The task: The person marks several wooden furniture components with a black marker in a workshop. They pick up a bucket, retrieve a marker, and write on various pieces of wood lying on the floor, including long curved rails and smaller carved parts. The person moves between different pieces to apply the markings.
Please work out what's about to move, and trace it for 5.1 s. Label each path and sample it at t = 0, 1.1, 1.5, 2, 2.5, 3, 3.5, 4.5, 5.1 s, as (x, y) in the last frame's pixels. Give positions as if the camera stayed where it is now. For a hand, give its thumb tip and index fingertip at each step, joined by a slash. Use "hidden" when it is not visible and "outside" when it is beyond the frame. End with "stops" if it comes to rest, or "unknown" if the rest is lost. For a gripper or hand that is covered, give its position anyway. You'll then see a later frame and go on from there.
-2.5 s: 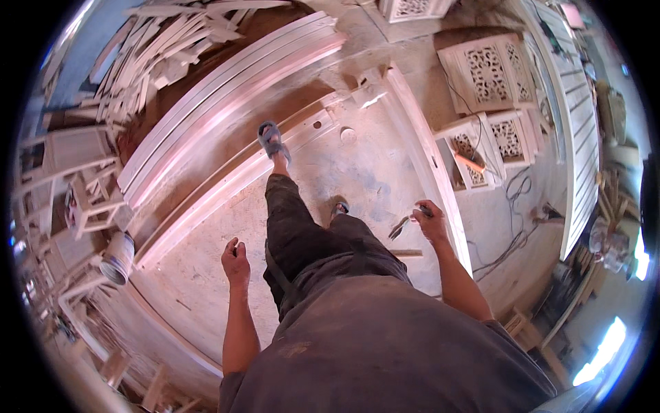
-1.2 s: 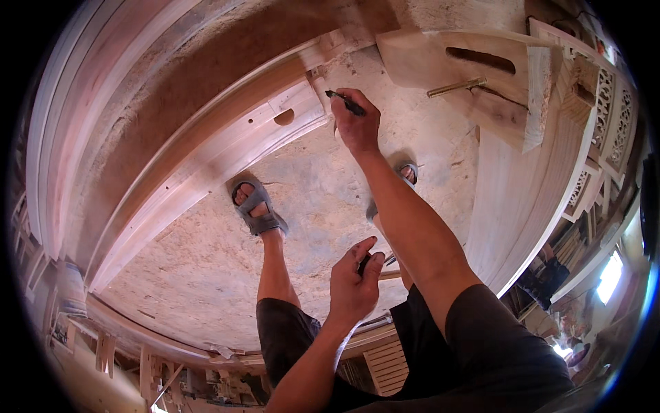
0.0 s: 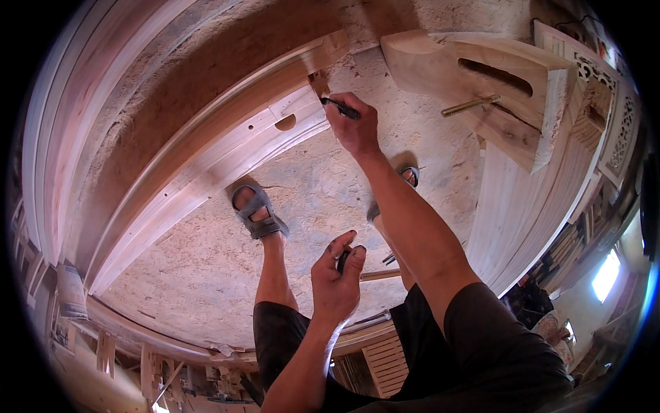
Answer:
black marker pen: (342, 107) (347, 114) (346, 117) (349, 115) (355, 113) (338, 107) (342, 117) (476, 306) hidden
black marker cap: (343, 259) (345, 260) (345, 261) (344, 260) (342, 259) (342, 259) (342, 257) (290, 397) (235, 410)
left hand: (360, 252)/(356, 237) (363, 251)/(358, 236) (363, 252)/(359, 236) (363, 250)/(358, 234) (360, 249)/(354, 233) (362, 249)/(356, 232) (363, 248)/(356, 231) (295, 398)/(286, 385) (232, 411)/(227, 404)
right hand: (332, 106)/(333, 103) (340, 114)/(339, 104) (339, 119)/(338, 107) (341, 116)/(341, 105) (344, 114)/(345, 104) (331, 106)/(332, 95) (335, 116)/(334, 108) (462, 316)/(461, 302) (310, 375)/(311, 369)

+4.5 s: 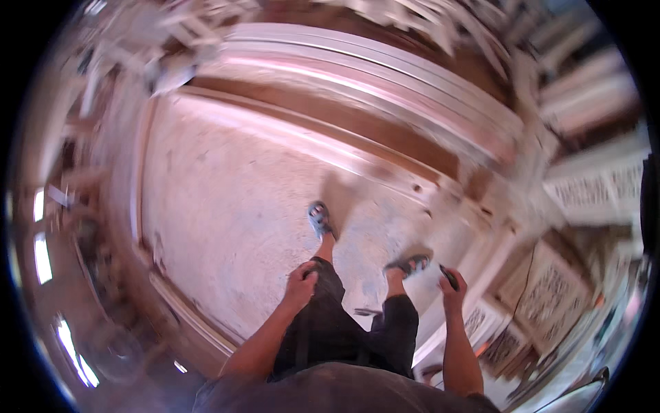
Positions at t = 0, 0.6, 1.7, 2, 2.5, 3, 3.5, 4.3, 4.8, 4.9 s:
black marker pen: (449, 277) hidden (155, 117) (148, 120) (150, 111) (173, 110) stops
black marker cap: (306, 274) (187, 265) (111, 193) (96, 162) (115, 134) (139, 133) (138, 128) stops
left hand: (315, 274)/(316, 264) (189, 260)/(190, 254) (112, 188)/(114, 186) (98, 160)/(99, 158) (117, 132)/(120, 131) (140, 132)/(143, 131) (138, 127)/(142, 125) stops
right hand: (441, 279)/(443, 272) (353, 261)/(354, 261) (153, 117)/(157, 118) (145, 123)/(148, 122) (148, 110)/(152, 110) (171, 109)/(175, 108) stops

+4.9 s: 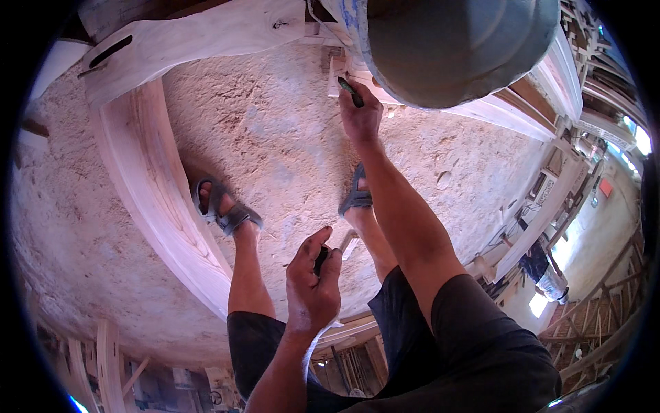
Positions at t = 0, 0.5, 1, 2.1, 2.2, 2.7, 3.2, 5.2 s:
black marker pen: (352, 92) (351, 91) (351, 91) (353, 86) (350, 91) (349, 131) (401, 284) hidden
black marker cap: (321, 260) (320, 259) (320, 258) (321, 257) (321, 258) (309, 248) (282, 312) hidden
left hand: (333, 254)/(328, 232) (334, 254)/(329, 234) (334, 254)/(330, 233) (336, 253)/(331, 233) (336, 253)/(331, 233) (326, 243)/(307, 215) (300, 311)/(288, 292) (136, 391)/(122, 374)
right hand: (345, 91)/(350, 83) (346, 90)/(350, 82) (346, 90)/(350, 83) (347, 87)/(351, 79) (345, 90)/(350, 83) (342, 130)/(346, 126) (407, 296)/(399, 276) (485, 394)/(478, 382)

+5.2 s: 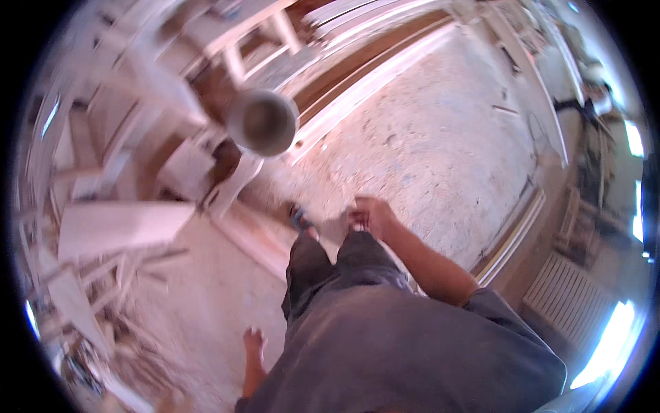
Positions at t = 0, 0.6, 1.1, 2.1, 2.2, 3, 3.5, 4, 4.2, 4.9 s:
left hand: (257, 330)/(250, 321) (260, 210)/(252, 182) (555, 363)/(562, 333) (570, 396)/(598, 350) (567, 399)/(603, 350) (415, 181)/(411, 185) (475, 187)/(467, 178) (466, 207)/(463, 188) (440, 186)/(435, 166) (502, 168)/(498, 158)
right hand: (355, 200)/(351, 199) (417, 265)/(417, 260) (403, 322)/(398, 322) (404, 310)/(404, 304) (407, 303)/(407, 297) (390, 312)/(389, 307) (416, 287)/(416, 283) (422, 313)/(423, 309) (389, 324)/(390, 320) (461, 302)/(459, 300)

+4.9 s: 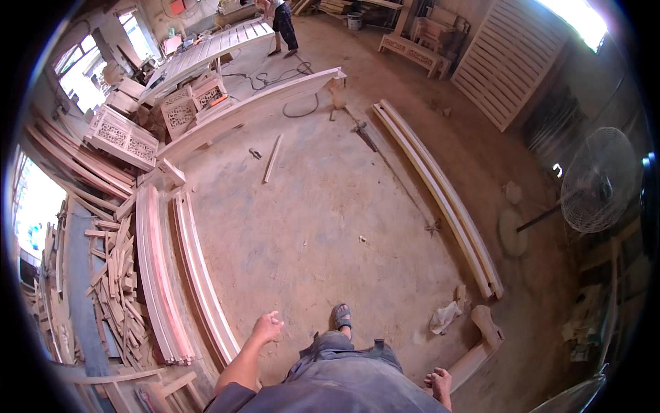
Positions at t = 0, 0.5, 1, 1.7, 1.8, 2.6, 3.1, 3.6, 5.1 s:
left hand: (281, 325)/(274, 314) (272, 365)/(266, 361) (353, 399)/(341, 401) outside outside outside outside outside outside
right hand: (431, 376)/(432, 369) (442, 337)/(442, 332) (442, 264)/(438, 262) (392, 297)/(386, 292) (378, 301)/(373, 295) (219, 384)/(218, 382) outside (249, 405)/(247, 404) outside

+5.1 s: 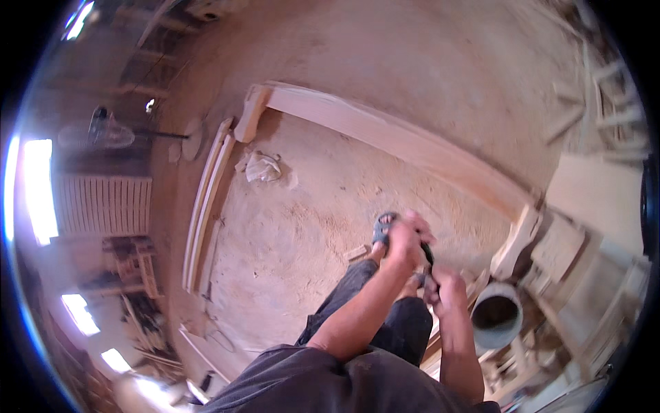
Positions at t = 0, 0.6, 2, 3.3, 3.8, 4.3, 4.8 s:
black marker pen: (427, 255) (306, 172) (259, 67) (256, 72) (274, 73) (272, 81) (269, 80)
black marker cap: (424, 246) (300, 165) (265, 56) (260, 69) (279, 69) (272, 82) (271, 80)
left hand: (398, 201)/(406, 212) (291, 165)/(305, 161) (181, 131)/(184, 131) (222, 79)/(226, 81) (236, 82)/(241, 85) (233, 76)/(238, 79) (232, 75)/(237, 77)
right hand: (438, 270)/(437, 283) (304, 188)/(307, 182) (260, 60)/(261, 65) (257, 69)/(257, 72) (273, 71)/(273, 74) (269, 83)/(271, 80) (267, 80)/(270, 79)

